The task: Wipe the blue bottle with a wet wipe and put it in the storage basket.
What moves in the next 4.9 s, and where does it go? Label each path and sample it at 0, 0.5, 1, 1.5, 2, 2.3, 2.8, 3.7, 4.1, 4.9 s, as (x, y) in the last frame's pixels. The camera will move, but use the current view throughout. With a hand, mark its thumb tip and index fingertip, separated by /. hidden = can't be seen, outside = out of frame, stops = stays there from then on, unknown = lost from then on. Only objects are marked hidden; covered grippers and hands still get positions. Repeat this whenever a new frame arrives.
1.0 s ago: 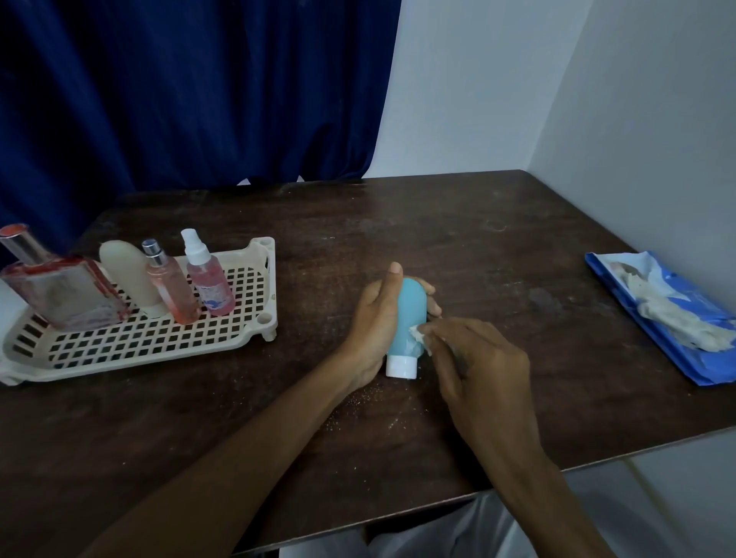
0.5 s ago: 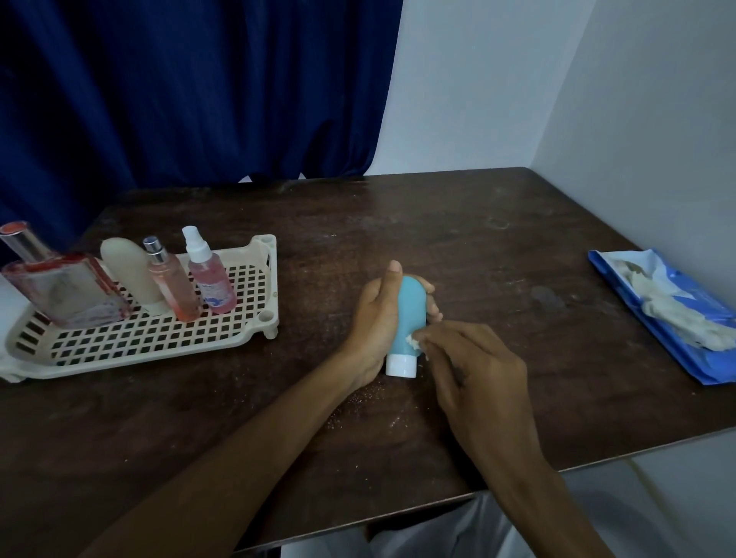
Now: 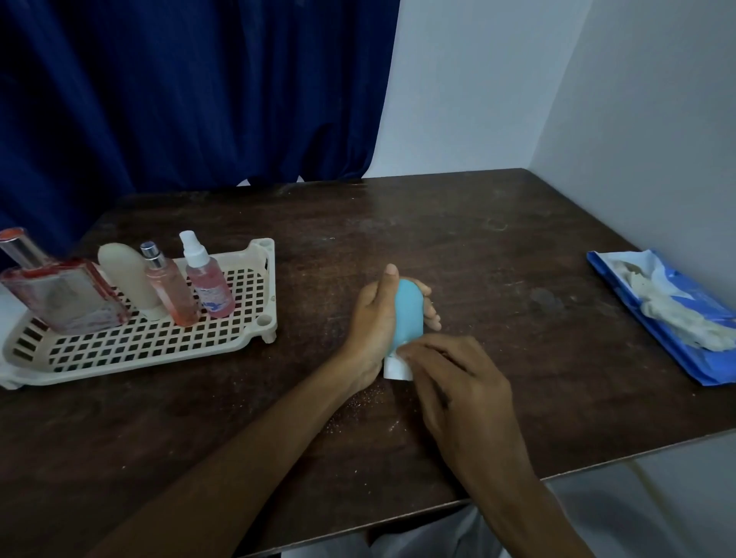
light blue bottle with white cap: (405, 327) (403, 324) (401, 337) (395, 329) (400, 337) (402, 335) (382, 331) (296, 263) (239, 255) (243, 274)
crumpled white wet wipe: (424, 352) (433, 360) (409, 331) (400, 352) (405, 290) (412, 282) (425, 346) (417, 362) stops
left hand: (395, 264)/(429, 297) (393, 257)/(420, 282) (403, 262)/(413, 291) (387, 252)/(402, 283) (396, 259)/(419, 283) (401, 255)/(423, 270) (394, 281)/(392, 252) (298, 231)/(294, 216) (247, 219)/(230, 209) (244, 244)/(225, 224)
right hand: (423, 359)/(410, 348) (440, 356)/(433, 342) (426, 334)/(419, 320) (417, 358)/(407, 343) (424, 286)/(416, 279) (421, 273)/(413, 264) (428, 336)/(425, 324) (415, 349)/(412, 347) (415, 354)/(411, 352) (411, 351)/(406, 348)

